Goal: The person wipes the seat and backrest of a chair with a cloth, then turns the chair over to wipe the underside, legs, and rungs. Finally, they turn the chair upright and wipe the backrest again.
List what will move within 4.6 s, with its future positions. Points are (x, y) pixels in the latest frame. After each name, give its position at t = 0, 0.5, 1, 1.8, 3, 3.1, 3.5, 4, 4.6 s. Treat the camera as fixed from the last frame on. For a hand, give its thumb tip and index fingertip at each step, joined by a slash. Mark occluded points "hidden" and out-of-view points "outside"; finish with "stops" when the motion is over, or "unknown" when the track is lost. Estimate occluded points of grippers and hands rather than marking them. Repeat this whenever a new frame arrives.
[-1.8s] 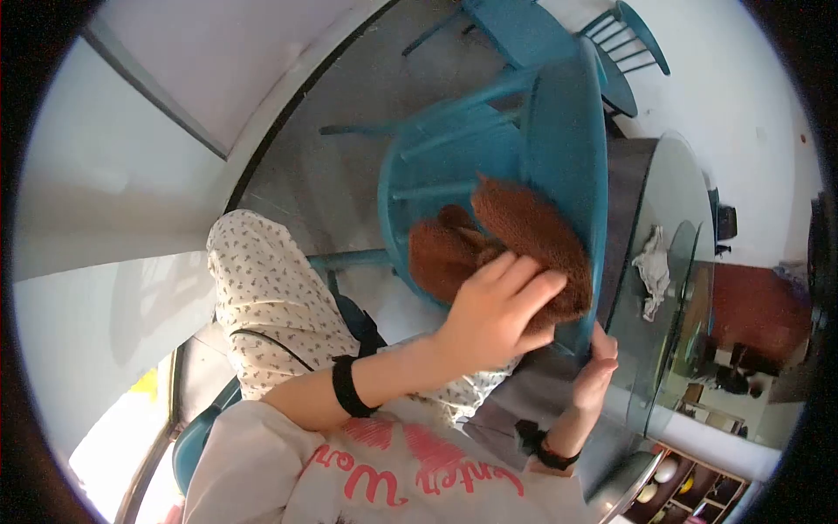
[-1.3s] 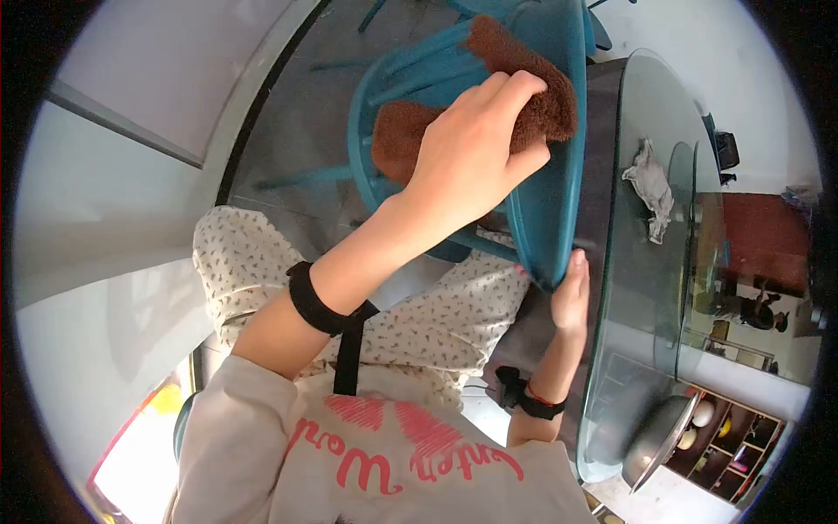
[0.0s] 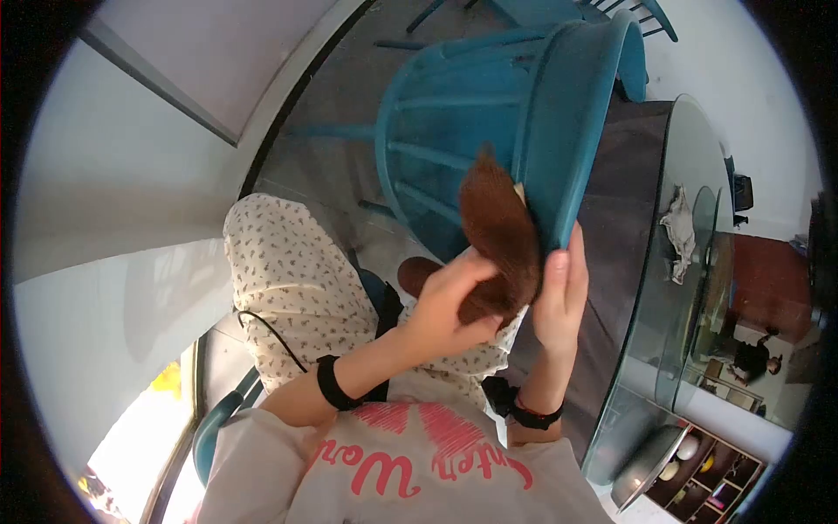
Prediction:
brown cloth: (500, 238) (536, 121) (470, 260) (462, 202) (435, 195) (423, 195) (429, 192) (394, 229) (476, 265)
teal spindle-back chair: (491, 138) (476, 137) (467, 137) (486, 141) (480, 131) (481, 132) (487, 133) (482, 133) (480, 135)
left hand: (499, 324)/(504, 279) (551, 196)/(540, 137) (490, 326)/(503, 295) (462, 248)/(452, 212) (427, 208)/(424, 183) (413, 195)/(409, 172) (434, 219)/(430, 191) (385, 223)/(389, 201) (472, 240)/(488, 236)
right hand: (565, 249)/(555, 207) (576, 240)/(541, 196) (584, 212)/(524, 177) (586, 229)/(561, 214) (570, 226)/(540, 194) (570, 229)/(538, 196) (566, 230)/(540, 194) (563, 230)/(536, 199) (561, 221)/(534, 193)

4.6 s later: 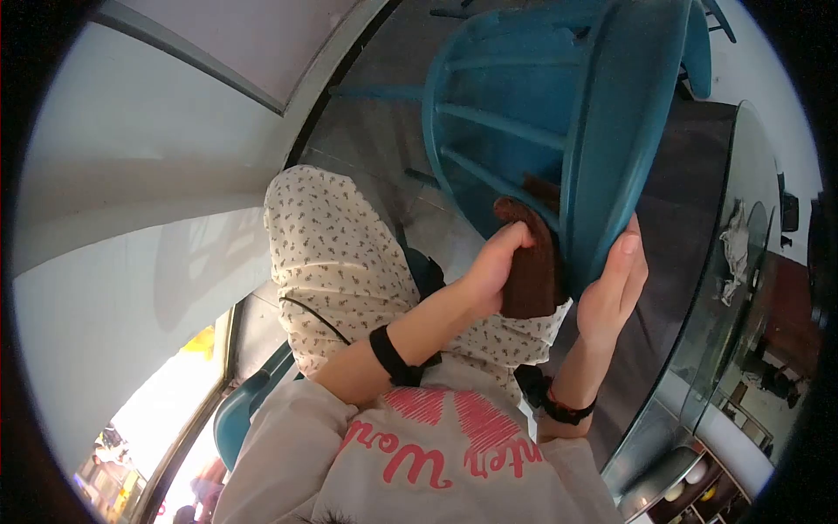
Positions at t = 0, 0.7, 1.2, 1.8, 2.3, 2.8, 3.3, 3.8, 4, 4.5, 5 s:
brown cloth: (530, 262) (454, 207) (444, 140) (517, 257) (564, 119) (516, 134) (387, 119) (486, 118) (555, 148) (469, 183) (513, 207)
teal spindle-back chair: (550, 121) (570, 116) (571, 117) (572, 117) (581, 116) (585, 128) (577, 124) (576, 121) (570, 106) (565, 125) (561, 122)
left hand: (530, 235)/(546, 231) (432, 169)/(438, 156) (453, 171)/(450, 154) (489, 268)/(507, 242) (554, 187)/(571, 151) (498, 134)/(503, 119) (367, 83)/(367, 59) (489, 131)/(500, 108) (554, 194)/(574, 142) (441, 140)/(469, 138) (507, 158)/(540, 175)
right hand: (633, 232)/(604, 193) (577, 245)/(599, 208) (579, 248)/(599, 219) (573, 258)/(594, 230) (575, 258)/(594, 230) (576, 270)/(590, 249) (579, 269)/(585, 255) (578, 262)/(584, 257) (578, 248)/(585, 240) (573, 249)/(580, 245) (567, 256)/(574, 246)

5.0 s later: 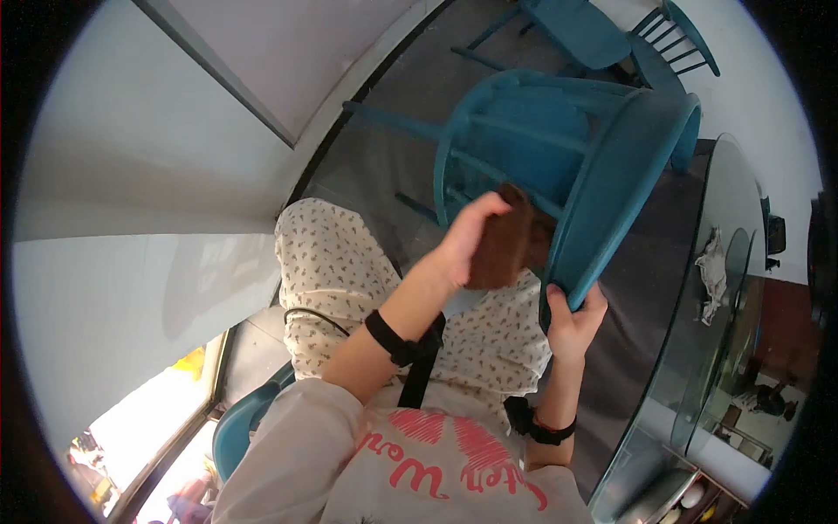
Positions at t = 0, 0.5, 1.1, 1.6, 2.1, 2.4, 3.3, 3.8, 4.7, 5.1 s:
brown cloth: (508, 242) (479, 218) (571, 88) (534, 283) (480, 224) (503, 199) (417, 189) (449, 169) (470, 252) (439, 224)
teal spindle-back chair: (550, 170) (575, 191) (557, 176) (526, 157) (533, 152) (529, 135) (532, 145) (549, 153) (545, 144) (565, 169)
left hand: (505, 201)/(531, 216) (467, 188)/(483, 177) (577, 108)/(564, 100) (552, 322)/(534, 321) (502, 242)/(496, 233) (503, 215)/(493, 215) (403, 170)/(398, 167) (459, 188)/(448, 181) (481, 263)/(476, 255) (438, 208)/(432, 208)
right hand: (554, 283)/(560, 275) (583, 303)/(586, 297) (612, 224)/(580, 212) (636, 194)/(578, 171) (595, 205)/(586, 182) (573, 201)/(584, 181) (569, 199)/(581, 173) (583, 216)/(595, 194) (565, 229)/(592, 173) (597, 313)/(583, 259)

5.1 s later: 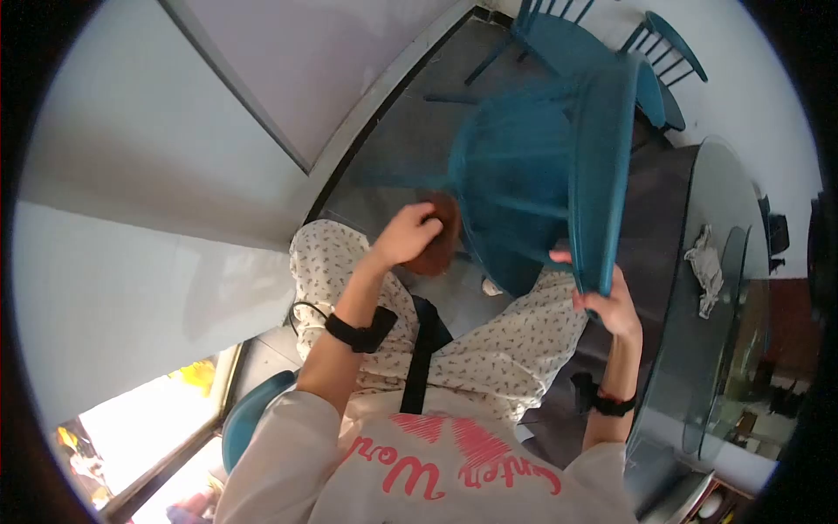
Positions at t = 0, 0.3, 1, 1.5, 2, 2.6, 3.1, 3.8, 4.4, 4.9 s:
brown cloth: (439, 236) (414, 208) (438, 243) (445, 243) (462, 205) (451, 241) (477, 230) (447, 220) (473, 200) (471, 176)
teal spindle-back chair: (543, 177) (539, 204) (527, 208) (520, 210) (521, 207) (524, 206) (525, 210) (515, 203) (518, 205) (525, 200)
left hand: (437, 222)/(432, 223) (414, 193)/(408, 187) (449, 260)/(438, 249) (453, 261)/(450, 256) (473, 231)/(468, 222) (453, 225)/(443, 216) (506, 197)/(497, 201) (441, 225)/(440, 200) (489, 235)/(474, 214) (492, 219)/(490, 192)
right hand: (584, 305)/(566, 255) (590, 356)/(579, 314) (584, 339)/(591, 325) (580, 341)/(583, 320) (582, 345)/(583, 321) (584, 340)/(589, 322) (584, 334)/(594, 334) (578, 335)/(587, 326) (579, 335)/(586, 324) (581, 338)/(591, 330)

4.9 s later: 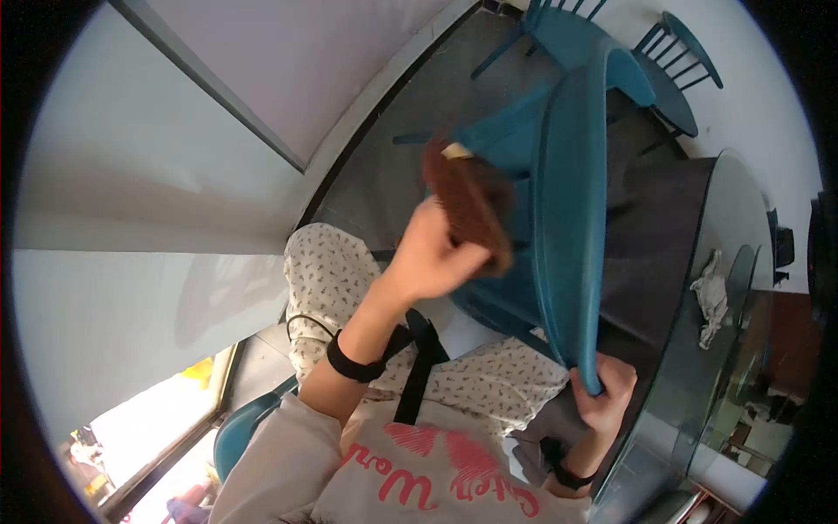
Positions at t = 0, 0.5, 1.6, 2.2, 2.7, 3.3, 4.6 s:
brown cloth: (471, 203) (526, 177) (538, 352) (456, 271) (430, 261) (462, 267) (463, 174)
teal spindle-back chair: (530, 223) (537, 232) (504, 226) (491, 215) (484, 218) (512, 216) (553, 208)
left hand: (492, 254)/(491, 222) (576, 103)/(556, 90) (554, 405)/(540, 386) (479, 318)/(474, 304) (434, 277)/(425, 267) (471, 299)/(472, 293) (493, 162)/(504, 179)
right hand: (576, 373)/(587, 367) (570, 389)/(589, 370) (586, 374)/(568, 319) (528, 319)/(553, 272) (516, 324)/(539, 266) (556, 340)/(573, 292) (583, 363)/(599, 334)

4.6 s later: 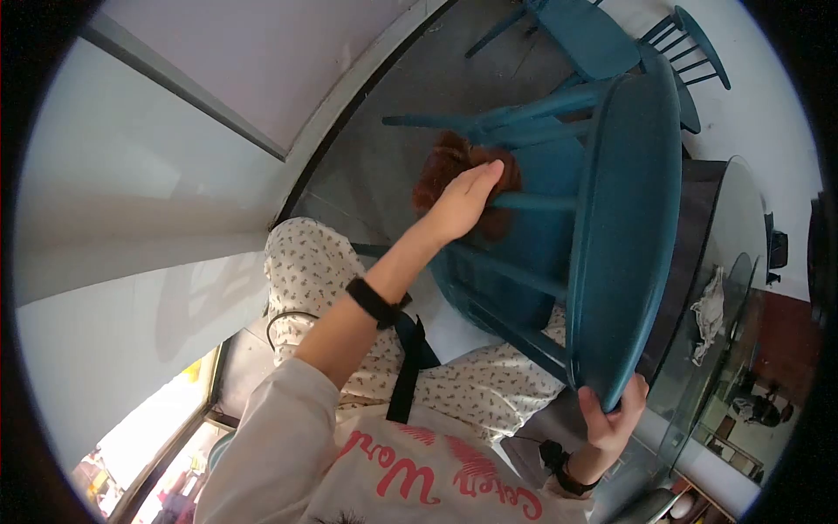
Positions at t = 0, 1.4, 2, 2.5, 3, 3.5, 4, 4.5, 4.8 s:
brown cloth: (458, 173) (437, 213) (482, 133) (423, 215) (456, 119) (429, 211) (445, 285) (462, 288) (460, 290)
teal spindle-back chair: (560, 223) (568, 232) (567, 220) (571, 226) (571, 214) (555, 216) (557, 231) (539, 239) (535, 241)
left hand: (494, 163)/(504, 179) (448, 241)/(446, 218) (469, 145)/(472, 136) (440, 238)/(434, 216) (461, 123)/(452, 122) (441, 243)/(438, 231) (456, 322)/(440, 321) (459, 313)/(446, 309) (460, 319)/(447, 316)
right hand: (580, 394)/(599, 366) (593, 384)/(608, 362) (582, 408)/(598, 377) (591, 407)/(614, 371) (594, 400)/(631, 368) (585, 361)/(609, 336) (600, 349)/(615, 319) (578, 352)/(603, 301) (570, 356)/(596, 303)

